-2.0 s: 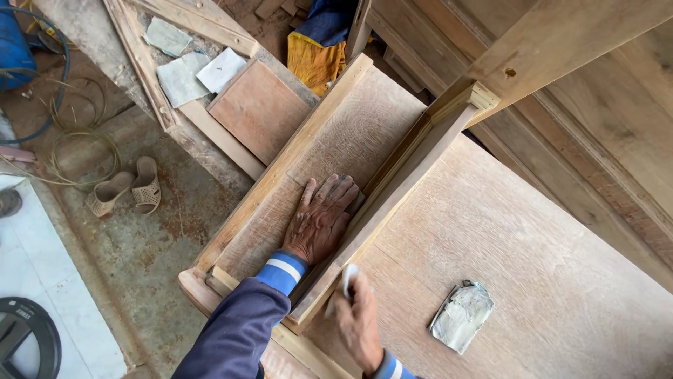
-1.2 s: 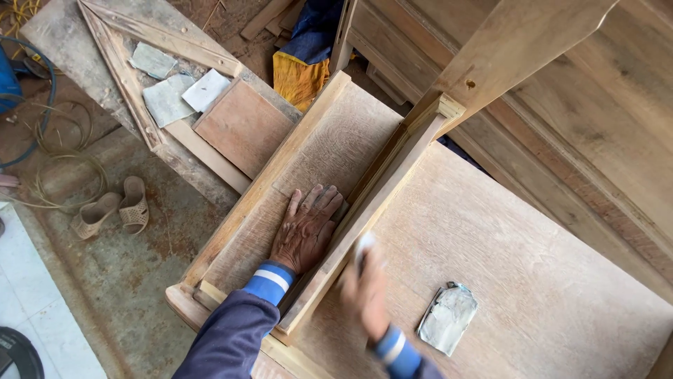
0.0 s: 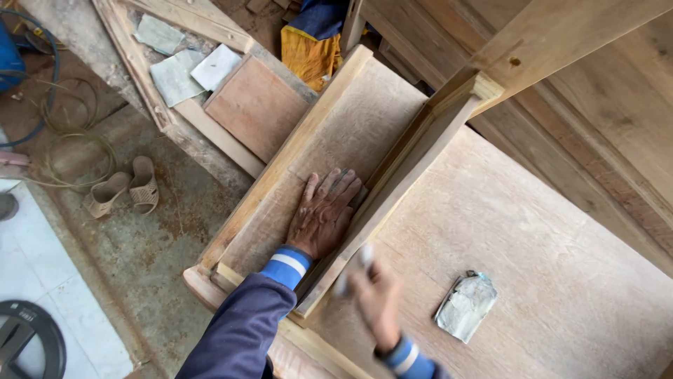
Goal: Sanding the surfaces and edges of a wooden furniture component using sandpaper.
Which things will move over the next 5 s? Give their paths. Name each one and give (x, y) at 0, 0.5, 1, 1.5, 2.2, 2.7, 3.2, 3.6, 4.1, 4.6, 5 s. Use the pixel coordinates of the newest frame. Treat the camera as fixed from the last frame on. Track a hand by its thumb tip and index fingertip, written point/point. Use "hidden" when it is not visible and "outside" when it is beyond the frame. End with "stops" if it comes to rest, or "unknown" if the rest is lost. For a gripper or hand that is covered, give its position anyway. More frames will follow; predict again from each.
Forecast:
light blue folded sandpaper: (361, 261) (376, 245) (393, 226) (371, 247) (355, 269) (385, 232) (419, 184) (436, 163) (395, 217) (421, 181) (411, 201)
right hand: (358, 259)/(359, 258) (363, 253)/(365, 248) (381, 233)/(380, 229) (362, 254)/(360, 250) (349, 272)/(348, 272) (378, 236)/(371, 237) (407, 197)/(404, 196) (418, 182)/(416, 173) (377, 231)/(373, 229) (400, 199)/(406, 189) (399, 213)/(395, 208)

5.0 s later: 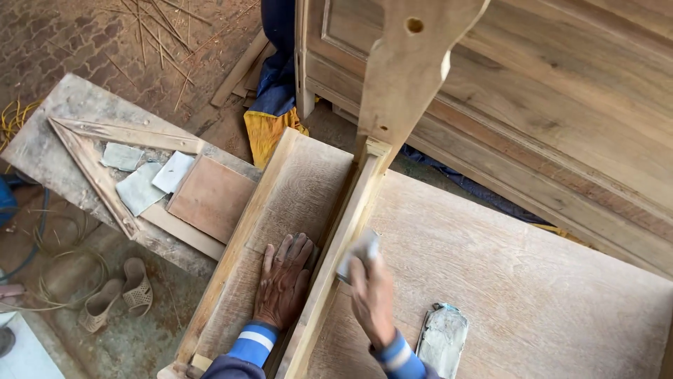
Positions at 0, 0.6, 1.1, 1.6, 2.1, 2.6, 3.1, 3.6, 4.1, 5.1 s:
light blue folded sandpaper: (362, 249) (371, 210) (362, 231) (371, 220) (375, 199) (370, 198) (375, 205) (359, 239) (349, 266) (350, 253)
right hand: (354, 264)/(350, 260) (361, 239)/(362, 219) (354, 251)/(355, 234) (364, 228)/(366, 223) (360, 222)/(360, 220) (359, 222)/(364, 207) (358, 228)/(360, 220) (346, 264)/(353, 247) (344, 279)/(347, 258) (358, 253)/(359, 233)

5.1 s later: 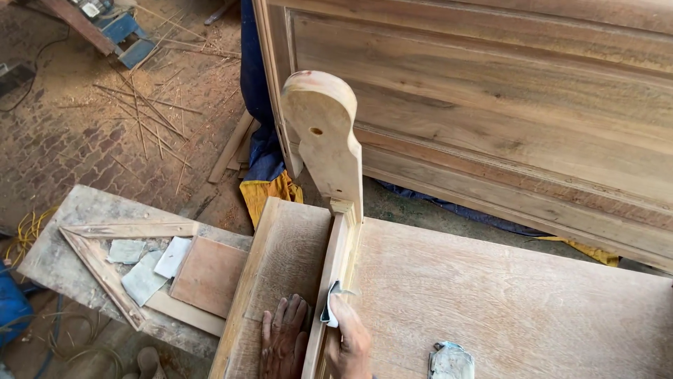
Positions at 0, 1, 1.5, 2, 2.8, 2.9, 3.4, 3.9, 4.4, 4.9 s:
light blue folded sandpaper: (332, 304) (343, 249) (338, 270) (335, 287) (343, 244) (344, 245) (342, 238) (342, 243) (343, 251) (343, 235)
left hand: (302, 332)/(299, 303) (295, 335)/(293, 304) (296, 335)/(295, 303) (297, 334)/(296, 303) (295, 332)/(294, 302) (296, 335)/(294, 304) (294, 342)/(293, 310) (293, 344)/(292, 311) (293, 341)/(293, 308) (294, 337)/(292, 305)
right hand: (341, 303)/(337, 284) (341, 279)/(337, 267) (334, 284)/(331, 281) (331, 299)/(329, 285) (341, 252)/(339, 248) (343, 254)/(342, 252) (338, 253)/(338, 254) (339, 254)/(338, 255) (341, 254)/(341, 256) (338, 249)/(338, 250)

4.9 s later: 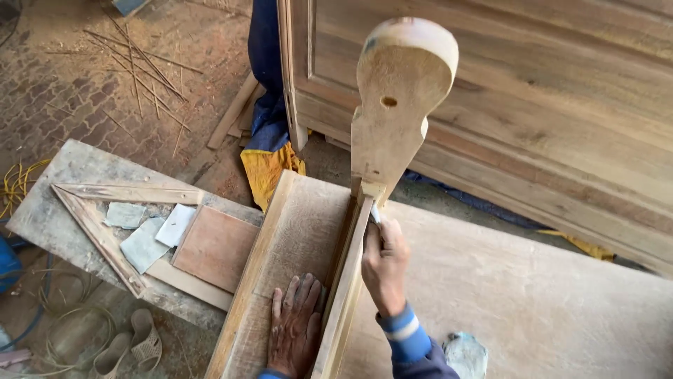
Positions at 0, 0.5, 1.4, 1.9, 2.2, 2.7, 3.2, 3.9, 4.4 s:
light blue folded sandpaper: (375, 215) (374, 229) (377, 215) (352, 302) (373, 218) (375, 218) (375, 217) (346, 304) (337, 299)
right hand: (370, 229)/(369, 230) (374, 235)/(372, 235) (374, 226)/(373, 218) (352, 305)/(350, 300) (370, 234)/(366, 230) (369, 240)/(364, 235) (368, 243)/(365, 232) (352, 302)/(342, 287) (340, 307)/(322, 289)

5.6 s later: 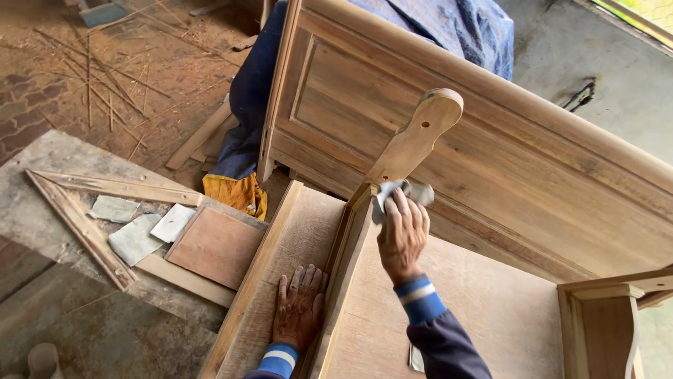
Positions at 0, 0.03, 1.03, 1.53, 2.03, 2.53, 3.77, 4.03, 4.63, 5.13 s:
light blue folded sandpaper: (400, 196) (395, 192) (368, 205) (365, 209) (357, 231) (364, 210) (359, 221) (353, 218) (353, 223) (372, 206)
right hand: (383, 212)/(386, 200) (379, 210)/(382, 197) (362, 228)/(352, 217) (358, 227)/(355, 214) (360, 248)/(354, 224) (366, 229)/(358, 209) (362, 245)/(359, 216) (365, 239)/(355, 219) (368, 229)/(351, 220) (375, 219)/(366, 209)

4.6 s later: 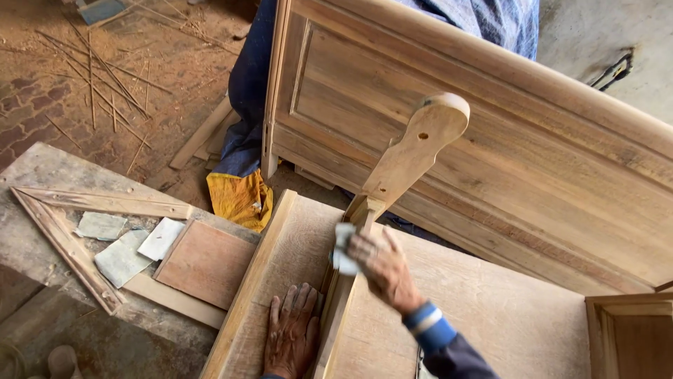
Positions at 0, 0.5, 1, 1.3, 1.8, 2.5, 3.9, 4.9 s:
light blue folded sandpaper: (346, 247) (367, 227) (361, 276) (372, 209) (371, 302) (392, 306) (417, 298) (414, 297)
dark grey sandpaper: hidden hidden hidden (308, 326) (353, 245) (382, 222) (340, 276) (339, 277)
left hand: (315, 318)/(311, 289) (318, 320)/(314, 290) (308, 333)/(311, 303) (307, 350)/(308, 312) (343, 270)/(341, 253) (375, 240)/(375, 214) (364, 248)/(361, 218) (366, 259)/(365, 229)
right hand: (363, 252)/(343, 244) (370, 242)/(359, 232) (369, 298)/(365, 277) (377, 242)/(371, 227) (378, 322)/(370, 302) (400, 320)/(392, 305) (418, 322)/(417, 297) (417, 315)/(415, 296)

